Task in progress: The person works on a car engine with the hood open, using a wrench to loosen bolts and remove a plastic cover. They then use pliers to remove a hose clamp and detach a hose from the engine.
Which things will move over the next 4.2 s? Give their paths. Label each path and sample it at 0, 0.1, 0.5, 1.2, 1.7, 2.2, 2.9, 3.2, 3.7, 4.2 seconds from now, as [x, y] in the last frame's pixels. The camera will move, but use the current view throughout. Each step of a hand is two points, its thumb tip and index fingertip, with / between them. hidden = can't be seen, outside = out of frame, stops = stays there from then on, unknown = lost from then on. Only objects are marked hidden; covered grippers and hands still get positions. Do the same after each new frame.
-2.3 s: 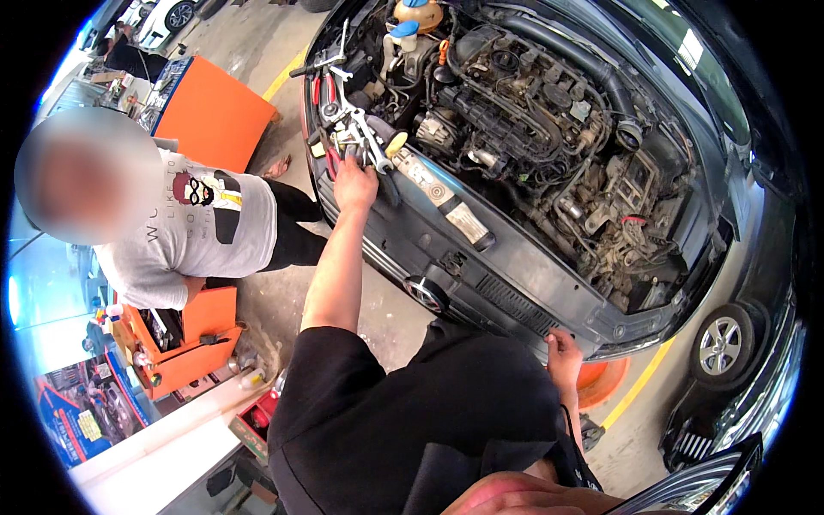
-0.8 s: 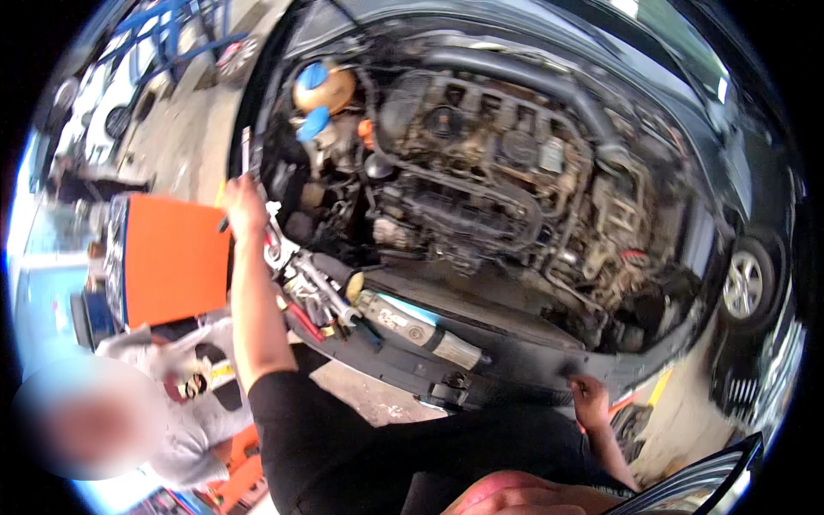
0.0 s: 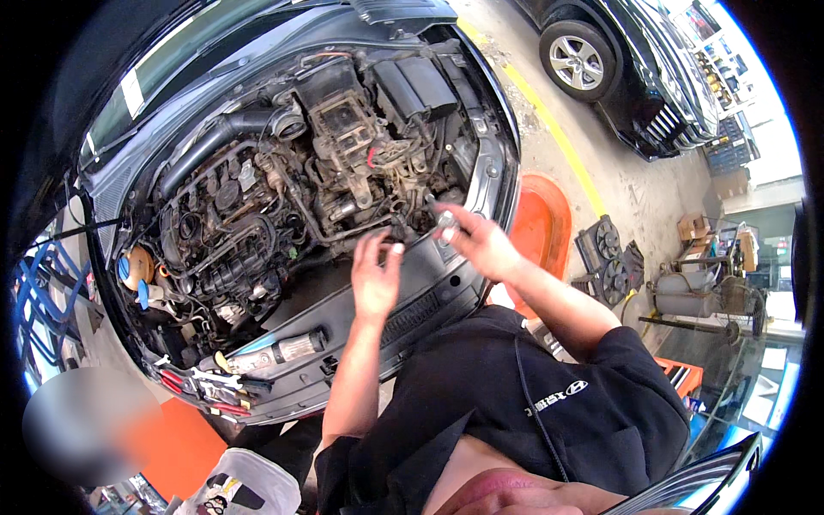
chrome ratchet wrench with black grip and extension bar: [447, 228] [472, 199] [456, 125] [443, 122] [435, 115] [432, 117] [426, 115] [426, 118] [430, 113] [428, 110]
left hand: [396, 248]/[387, 237] [376, 249]/[364, 240] [363, 259]/[360, 265] stops
right hand: [444, 235]/[440, 208] [466, 198]/[458, 183] [441, 125]/[453, 128] [429, 119]/[441, 126] [427, 128]/[426, 117] [430, 130]/[435, 124] [426, 133]/[428, 119] [418, 139]/[422, 122] [429, 126]/[427, 112] [420, 125]/[427, 108]

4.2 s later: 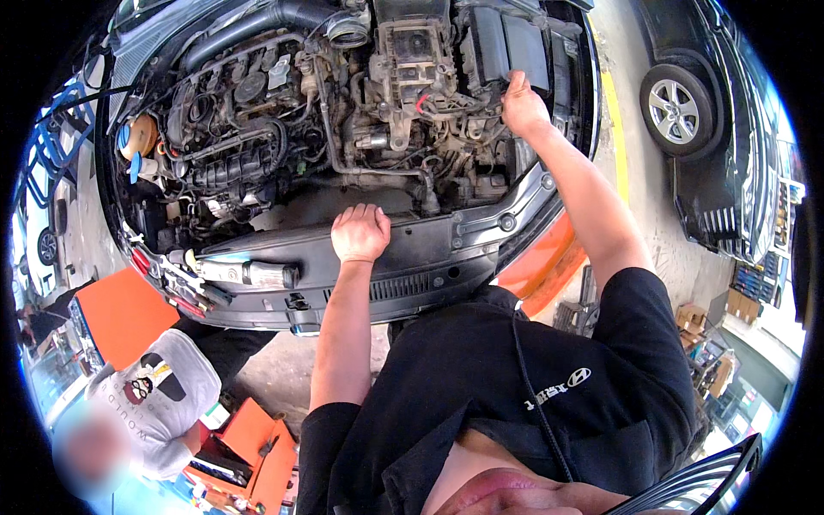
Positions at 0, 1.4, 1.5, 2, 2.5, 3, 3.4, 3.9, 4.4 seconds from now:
chrome ratchet wrench with black grip and extension bar: [516, 85] [537, 142] [535, 133] [536, 101] [553, 128] [539, 104] stops
left hand: [378, 210]/[373, 215] [506, 114]/[514, 114] [506, 112]/[516, 114] [515, 111]/[517, 108] [515, 108]/[520, 108] [513, 108]/[518, 108] [506, 106]/[513, 109] stops
right hand: [499, 95]/[516, 81] [511, 117]/[532, 102] [513, 123]/[519, 118] [536, 111]/[549, 96] [529, 116]/[548, 124] [525, 109]/[548, 108] [519, 106]/[543, 101] [529, 102]/[537, 96] [528, 101]/[542, 98]

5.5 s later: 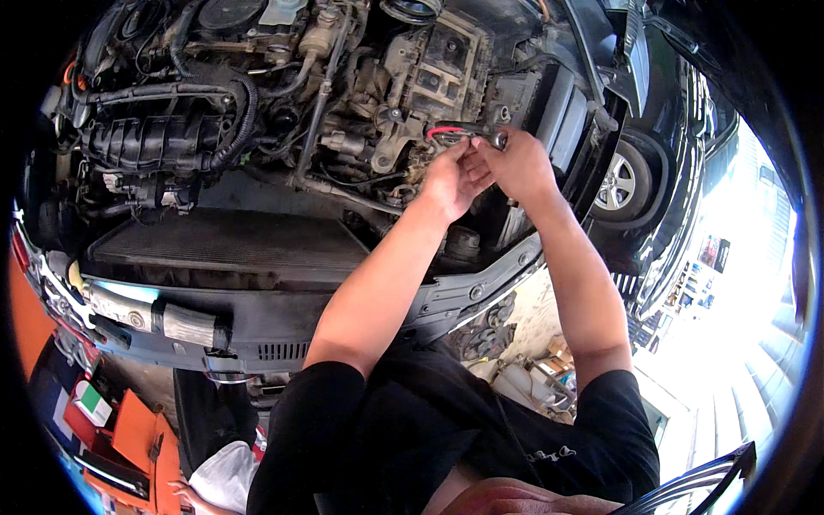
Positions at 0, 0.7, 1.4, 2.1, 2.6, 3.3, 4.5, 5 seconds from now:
chrome ratchet wrench with black grip and extension bar: [501, 149] [505, 166] [505, 142] [518, 158] [512, 141] [519, 168] [516, 147] [517, 136]
left hand: [463, 141]/[479, 146] [472, 148]/[484, 144] [473, 130]/[482, 132] [475, 123]/[481, 125] [477, 126]/[486, 128] [471, 122]/[481, 125] [476, 130]/[484, 130] [474, 129]/[480, 130]
right hand: [479, 140]/[498, 136] [506, 170]/[510, 156] [486, 151]/[509, 148] [481, 137]/[498, 154] [496, 149]/[518, 150] [485, 146]/[504, 161] [509, 146]/[518, 138] [492, 149]/[506, 146]

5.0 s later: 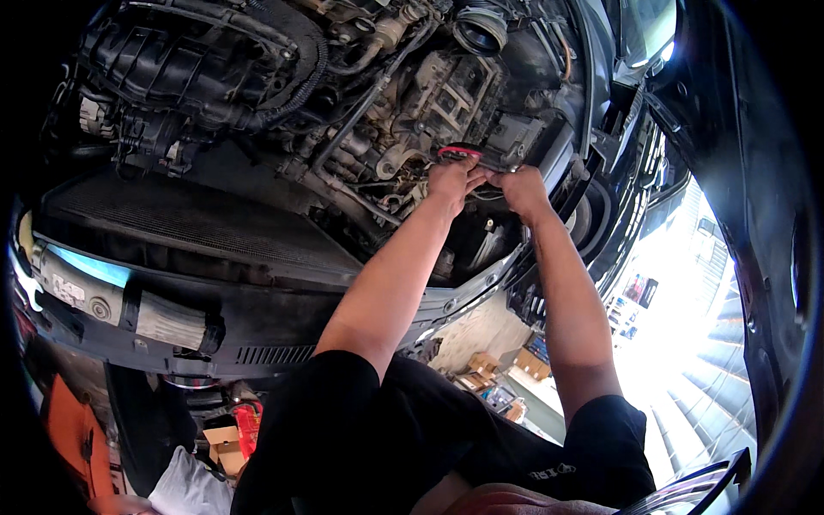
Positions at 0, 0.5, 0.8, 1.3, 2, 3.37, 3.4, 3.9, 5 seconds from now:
chrome ratchet wrench with black grip and extension bar: [511, 171] [571, 199] [590, 126] [540, 83] [530, 69] [521, 66] [522, 64] [512, 65] [510, 68]
left hand: [475, 156]/[478, 158] [445, 161]/[457, 167] [473, 186]/[474, 186] [480, 190]/[482, 191] [478, 189]/[478, 191] outside outside outside outside
right hand: [488, 178]/[497, 177] [551, 197]/[561, 197] [577, 119]/[582, 118] [531, 79]/[538, 79] [523, 62]/[538, 59] [526, 54]/[535, 55] [527, 49]/[535, 51] [516, 53]/[531, 52] [510, 58]/[519, 64]

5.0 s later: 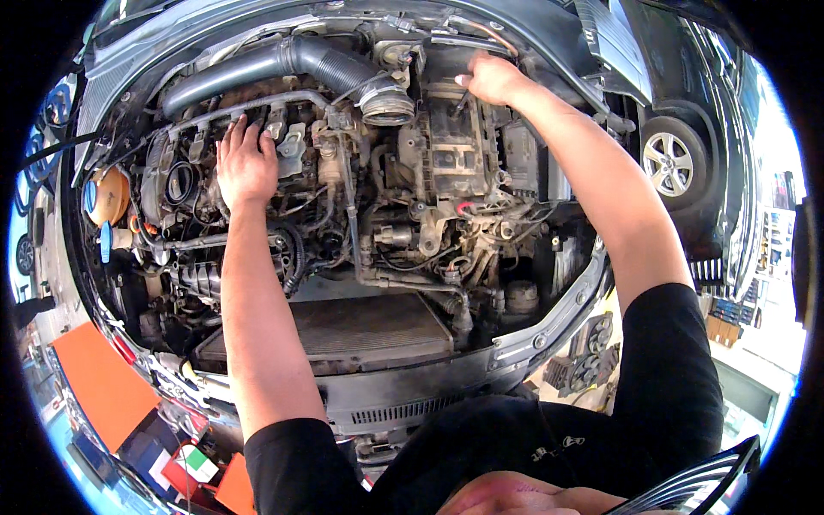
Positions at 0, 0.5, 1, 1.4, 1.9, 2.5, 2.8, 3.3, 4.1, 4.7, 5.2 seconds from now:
chrome ratchet wrench with black grip and extension bar: [470, 85] [492, 90] [477, 96] [471, 91] [486, 93] [499, 85] [475, 84] [482, 91] [463, 97] [488, 99] [498, 96]
right hand: [460, 78]/[476, 72] [472, 73]/[461, 69] [491, 69]/[481, 74] [463, 84]/[449, 88] [475, 73]/[464, 75] [492, 61]/[481, 72] [467, 69]/[460, 74] [474, 72]/[460, 76] [489, 71]/[477, 75] [474, 76]/[458, 82] [484, 72]/[469, 77]

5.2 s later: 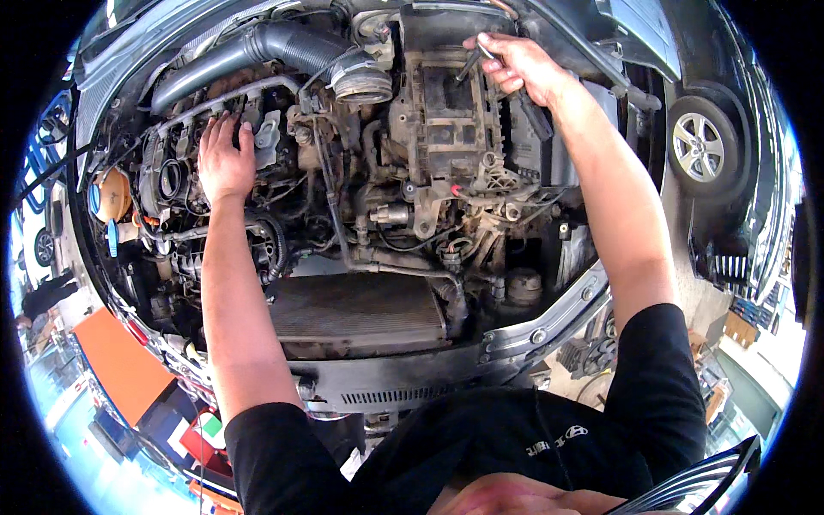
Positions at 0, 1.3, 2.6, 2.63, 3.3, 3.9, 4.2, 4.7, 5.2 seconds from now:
chrome ratchet wrench with black grip and extension bar: [500, 66] [467, 79] [279, 392] [260, 396] [162, 340] [149, 338] stops
left hand: [246, 124]/[229, 113] [242, 129]/[229, 116] [294, 403]/[298, 397] [279, 403]/[286, 397] [182, 346]/[185, 347] [183, 356]/[176, 360] [202, 386]/[201, 383] [371, 341]/[363, 336] [370, 334]/[365, 329]
right hand: [479, 39]/[465, 45] [476, 38]/[467, 46] [488, 384]/[504, 333] [487, 384]/[503, 335] [464, 408]/[483, 371] [458, 407]/[477, 375] [488, 393]/[494, 374] [530, 357]/[534, 339] [521, 307]/[519, 298]

